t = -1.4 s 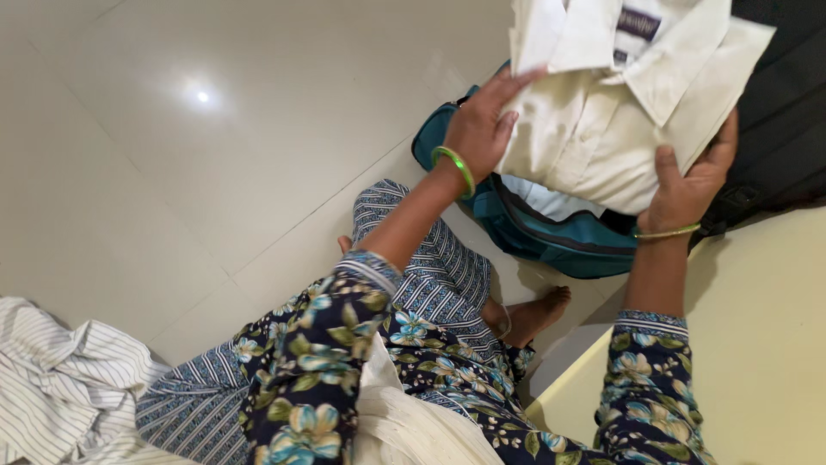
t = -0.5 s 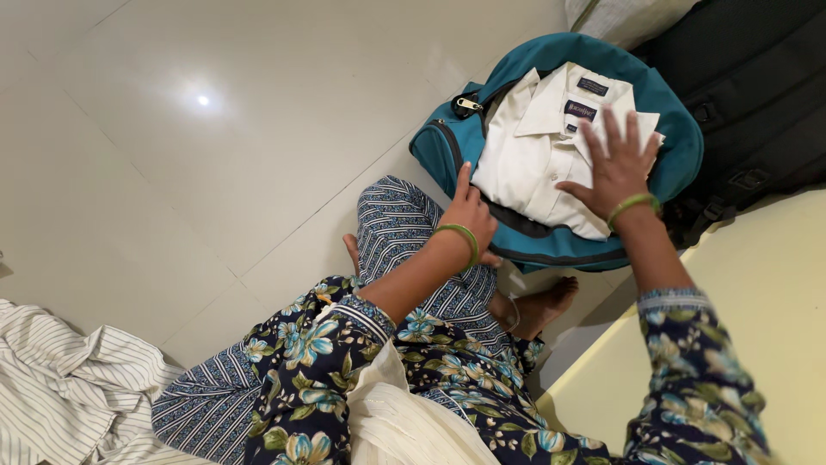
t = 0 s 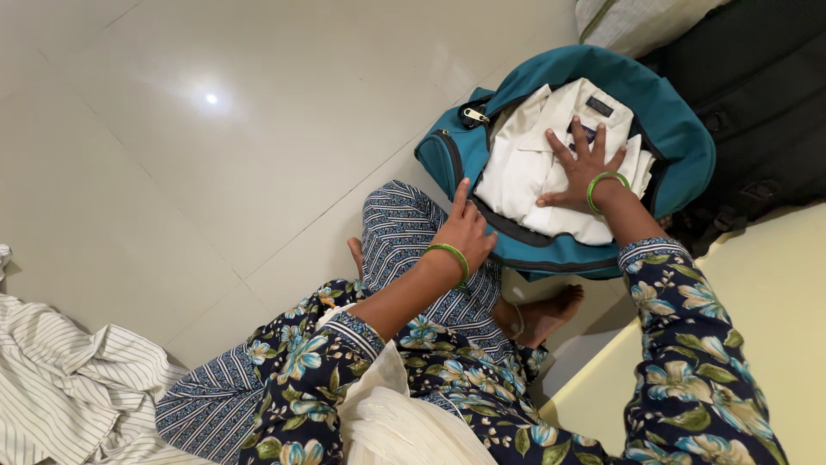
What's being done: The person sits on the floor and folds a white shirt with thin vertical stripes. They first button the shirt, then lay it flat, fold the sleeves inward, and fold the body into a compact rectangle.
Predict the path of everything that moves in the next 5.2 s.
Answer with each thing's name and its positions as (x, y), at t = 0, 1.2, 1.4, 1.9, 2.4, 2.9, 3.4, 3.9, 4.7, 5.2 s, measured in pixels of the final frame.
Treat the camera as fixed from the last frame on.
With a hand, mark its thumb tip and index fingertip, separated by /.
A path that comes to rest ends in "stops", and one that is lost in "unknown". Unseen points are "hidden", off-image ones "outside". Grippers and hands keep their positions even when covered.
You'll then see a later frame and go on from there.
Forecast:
folded cream collared shirt: (565, 160) (557, 159) (556, 161) (551, 160) (553, 165) (530, 189) (526, 215) (449, 314) stops
white shirt with thin stripes: (71, 381) (71, 381) (71, 381) (71, 381) (71, 381) (71, 381) (71, 381) (71, 381) (31, 386) (182, 264)
left hand: (483, 243)/(486, 236) (481, 246)/(484, 236) (482, 244)/(483, 237) (479, 244)/(486, 236) (481, 249)/(480, 240) (430, 292)/(441, 242) (248, 348)/(216, 326) (164, 457)/(137, 463) (89, 408)/(40, 438) (316, 278)/(294, 253)
right hand: (537, 208)/(547, 134) (511, 167)/(525, 107) (510, 167)/(526, 107) (520, 224)/(530, 146) (515, 225)/(526, 146) (503, 198)/(522, 142) (510, 190)/(506, 157) (503, 145)/(509, 140) (345, 231)/(342, 220) (329, 254)/(325, 241)

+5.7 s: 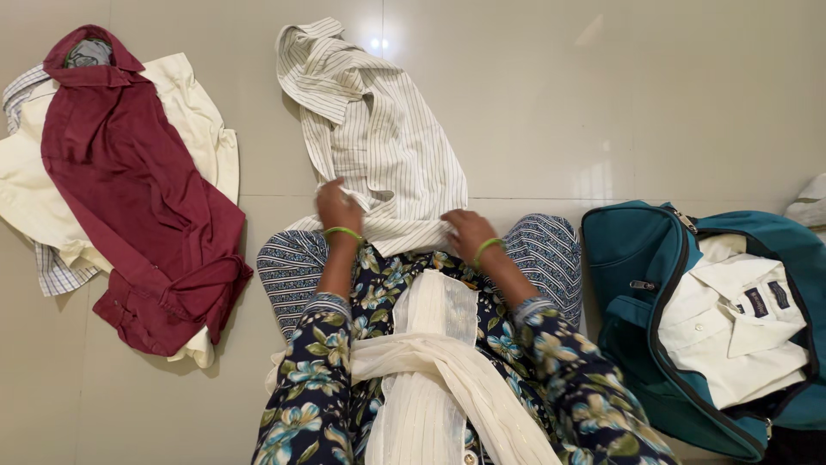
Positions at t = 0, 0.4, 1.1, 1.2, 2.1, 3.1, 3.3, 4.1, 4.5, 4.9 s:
white shirt with thin stripes: (381, 142) (380, 143) (385, 142) (386, 141) (399, 122) outside (462, 40) (450, 128) stops
left hand: (349, 197)/(343, 182) (369, 229)/(350, 198) (364, 222)/(345, 213) (360, 215)/(345, 211) (289, 138)/(274, 115) outside unknown
right hand: (446, 235)/(443, 220) (452, 240)/(446, 214) (417, 232)/(410, 199) (406, 256)/(400, 208) (619, 154)/(608, 128) (767, 16)/outside (724, 110)/(723, 83) (463, 244)/(462, 219) (462, 249)/(458, 229) (454, 247)/(453, 229)

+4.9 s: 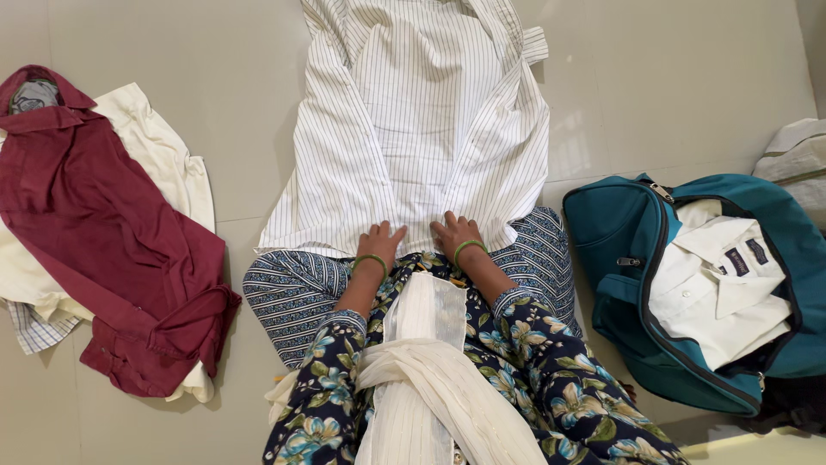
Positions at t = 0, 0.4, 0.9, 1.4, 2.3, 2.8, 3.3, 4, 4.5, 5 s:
left hand: (386, 251)/(400, 230) (392, 252)/(405, 236) (405, 245)/(398, 237) (400, 241)/(393, 232) (396, 223)/(394, 213) (397, 257)/(395, 208) (396, 235)/(398, 223) (398, 225)/(395, 226) (406, 221)/(402, 220) (411, 221)/(408, 220)
right hand: (438, 242)/(435, 225) (433, 242)/(439, 229) (450, 234)/(445, 228) (466, 215)/(458, 197) (431, 224)/(426, 212) (418, 237)/(418, 230) (430, 224)/(432, 220) stops

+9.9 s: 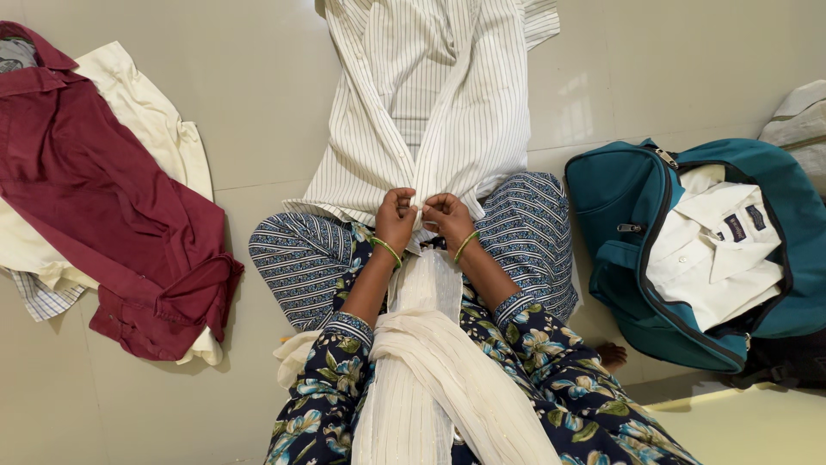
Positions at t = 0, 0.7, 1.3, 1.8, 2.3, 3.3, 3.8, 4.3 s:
white shirt with thin stripes: (426, 116) (425, 115) (422, 129) (417, 133) (421, 131) stops
left hand: (416, 208)/(412, 193) (417, 214)/(404, 190) (419, 225)/(403, 200) (407, 191)/(400, 187) (404, 191)/(394, 186) (411, 187)/(404, 178) (414, 192)/(412, 179) (413, 193)/(413, 181)
right hand: (426, 207)/(429, 204) (421, 179)/(441, 165) (417, 200)/(427, 180) (409, 211)/(415, 187) (409, 207)/(414, 190) (426, 185)/(430, 183) (420, 192)/(424, 188) (420, 193)/(422, 188)

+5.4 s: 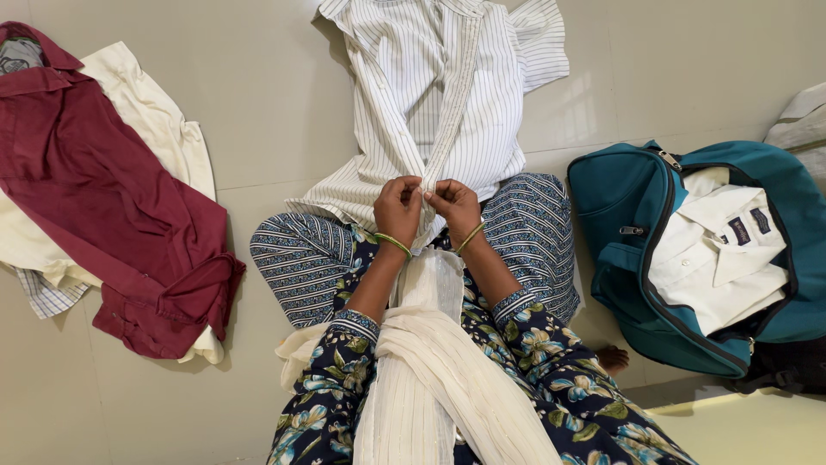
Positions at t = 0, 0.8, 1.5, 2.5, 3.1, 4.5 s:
left hand: (418, 190)/(418, 182) (418, 189)/(416, 184) (429, 193)/(420, 193) (418, 189)/(402, 174) (418, 190)/(406, 175) (432, 239)/(419, 204)

